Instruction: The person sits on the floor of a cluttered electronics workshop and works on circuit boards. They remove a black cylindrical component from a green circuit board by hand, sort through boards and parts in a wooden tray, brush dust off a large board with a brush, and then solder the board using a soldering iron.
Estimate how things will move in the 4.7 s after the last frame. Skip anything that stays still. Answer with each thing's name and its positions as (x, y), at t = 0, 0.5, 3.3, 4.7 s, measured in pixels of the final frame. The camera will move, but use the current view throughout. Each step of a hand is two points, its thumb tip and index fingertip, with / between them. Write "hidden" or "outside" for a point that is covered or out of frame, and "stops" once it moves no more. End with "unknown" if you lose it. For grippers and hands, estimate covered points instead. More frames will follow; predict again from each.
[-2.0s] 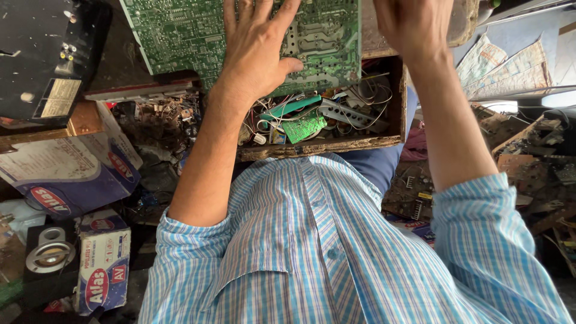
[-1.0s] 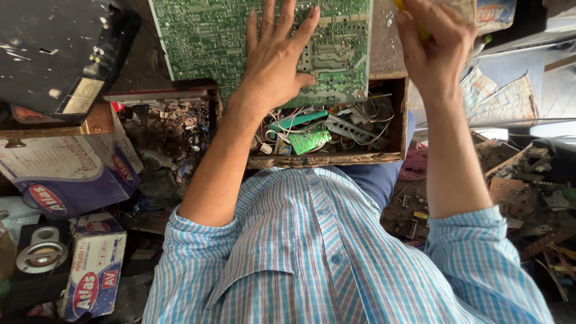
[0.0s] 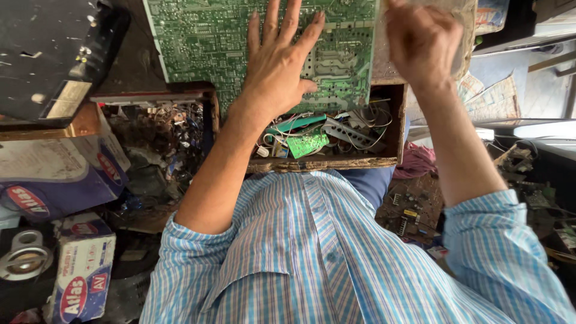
large green circuit board: (263, 29) (263, 29) outside (278, 109)
yellow-handled brush: (391, 4) hidden (337, 133) (337, 133)
left hand: (315, 90)/(320, 16) (314, 91)/(319, 19) outside (230, 156)/(229, 158)
right hand: (399, 12)/(389, 23) (429, 7)/(413, 13) (451, 34)/(464, 17) (388, 138)/(388, 134)

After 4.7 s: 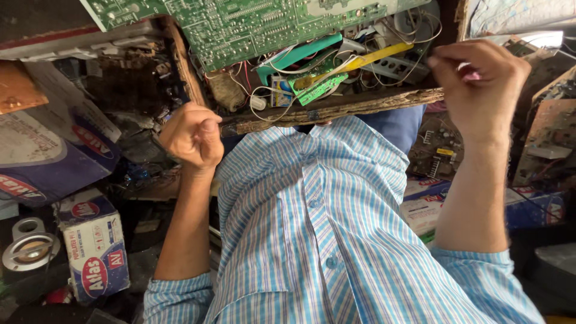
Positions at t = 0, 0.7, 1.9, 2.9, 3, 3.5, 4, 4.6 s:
yellow-handled brush: (356, 63) (328, 48) (323, 52) (293, 53) stops
small dark cylindrical component: hidden hidden hidden hidden hidden hidden (396, 29) (379, 39)
small bright green circuit board: (319, 87) (318, 80) (309, 70) (295, 75) (295, 75) (295, 75) hidden hidden
left hand: (212, 114)/(214, 117) (224, 110)/(221, 117) (234, 99)/(224, 108) (230, 106)/(224, 113) (229, 104)/(223, 113) (234, 100)/(222, 109) (365, 43)/(358, 34) (374, 39)/(374, 34)
right hand: (430, 60)/(431, 54) (354, 61)/(357, 39) (361, 55)/(360, 48) (350, 92)/(316, 95) (343, 91)/(313, 92) (361, 90)/(354, 78) (411, 33)/(416, 18) (379, 54)/(392, 44)

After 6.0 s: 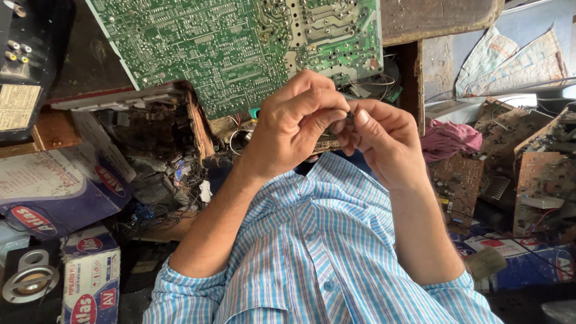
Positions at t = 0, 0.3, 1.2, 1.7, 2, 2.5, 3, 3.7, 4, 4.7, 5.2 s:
small dark cylindrical component: (349, 115) (354, 93) (357, 88) (358, 92) (370, 80) (358, 86) (361, 92) outside outside outside outside
left hand: (344, 113)/(347, 105) (340, 97)/(340, 90) (348, 85)/(348, 87) (349, 102)/(339, 99) (343, 99)/(334, 92) (349, 92)/(349, 80) (351, 86)/(352, 81) (199, 136)/(199, 142) (205, 134)/(200, 150) (209, 136)/(201, 156) (210, 136)/(201, 156)
right hand: (363, 116)/(344, 112) (364, 106)/(362, 95) (361, 95)/(358, 82) (367, 96)/(357, 87) (374, 90)/(375, 75) (356, 100)/(367, 83) (362, 102)/(365, 82) outside outside outside outside

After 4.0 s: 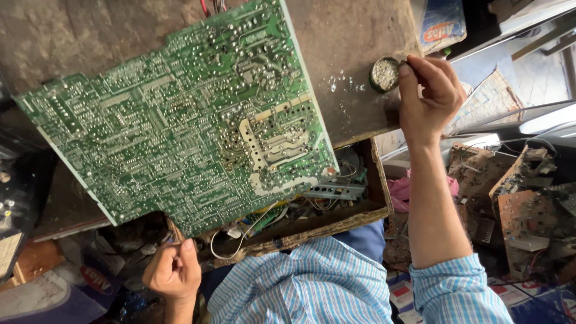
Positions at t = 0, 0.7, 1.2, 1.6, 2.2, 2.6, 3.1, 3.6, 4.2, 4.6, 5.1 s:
small dark cylindrical component: (403, 62) (389, 65) (386, 70) (394, 69) (383, 71) (391, 70) hidden hidden hidden hidden hidden
right hand: (406, 65)/(412, 55) (396, 71)/(394, 60) (398, 75)/(391, 64) (401, 73)/(398, 65) (393, 76)/(388, 63) (400, 70)/(398, 68) (397, 64)/(402, 72) (390, 70)/(392, 71) (392, 74)/(394, 72) (390, 77)/(387, 76) (392, 65)/(404, 83)

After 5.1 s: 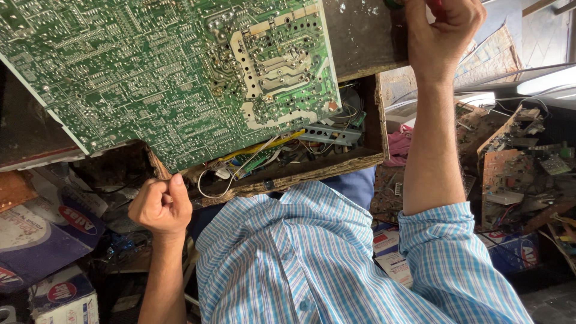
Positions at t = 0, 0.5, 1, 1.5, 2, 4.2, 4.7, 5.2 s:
small dark cylindrical component: hidden hidden (344, 85) (306, 75) (299, 75) hidden hidden hidden
left hand: (177, 173)/(169, 196) (179, 167)/(173, 187) (181, 160)/(178, 172) (183, 160)/(180, 171) (183, 161)/(180, 171) (178, 167)/(173, 179) stops

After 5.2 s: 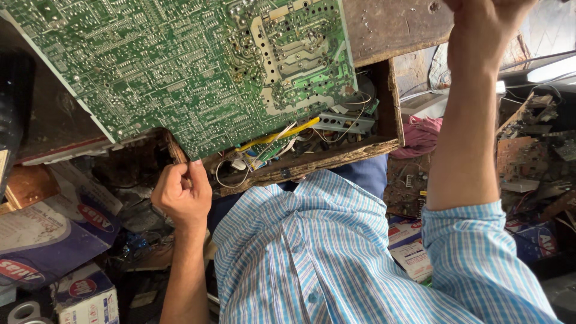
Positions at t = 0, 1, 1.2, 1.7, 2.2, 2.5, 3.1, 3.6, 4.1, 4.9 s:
small dark cylindrical component: hidden (321, 70) (317, 68) (316, 78) (317, 69) (314, 71) (325, 68) (320, 63) (320, 63) (340, 105)
left hand: (195, 158)/(191, 171) (197, 153)/(195, 167) (197, 153)/(196, 166) (198, 153)/(196, 167) (198, 153)/(196, 168) (198, 154)/(196, 168) (199, 154)/(196, 168) (199, 154)/(196, 168) (199, 154)/(196, 168) (207, 158)/(199, 168)
right hand: outside (327, 79)/(330, 69) (323, 78)/(325, 64) (325, 82)/(325, 74) (324, 77)/(324, 71) (326, 77)/(320, 71) (332, 76)/(333, 63) (327, 67)/(328, 60) (326, 67)/(329, 61) (351, 113)/(346, 105)

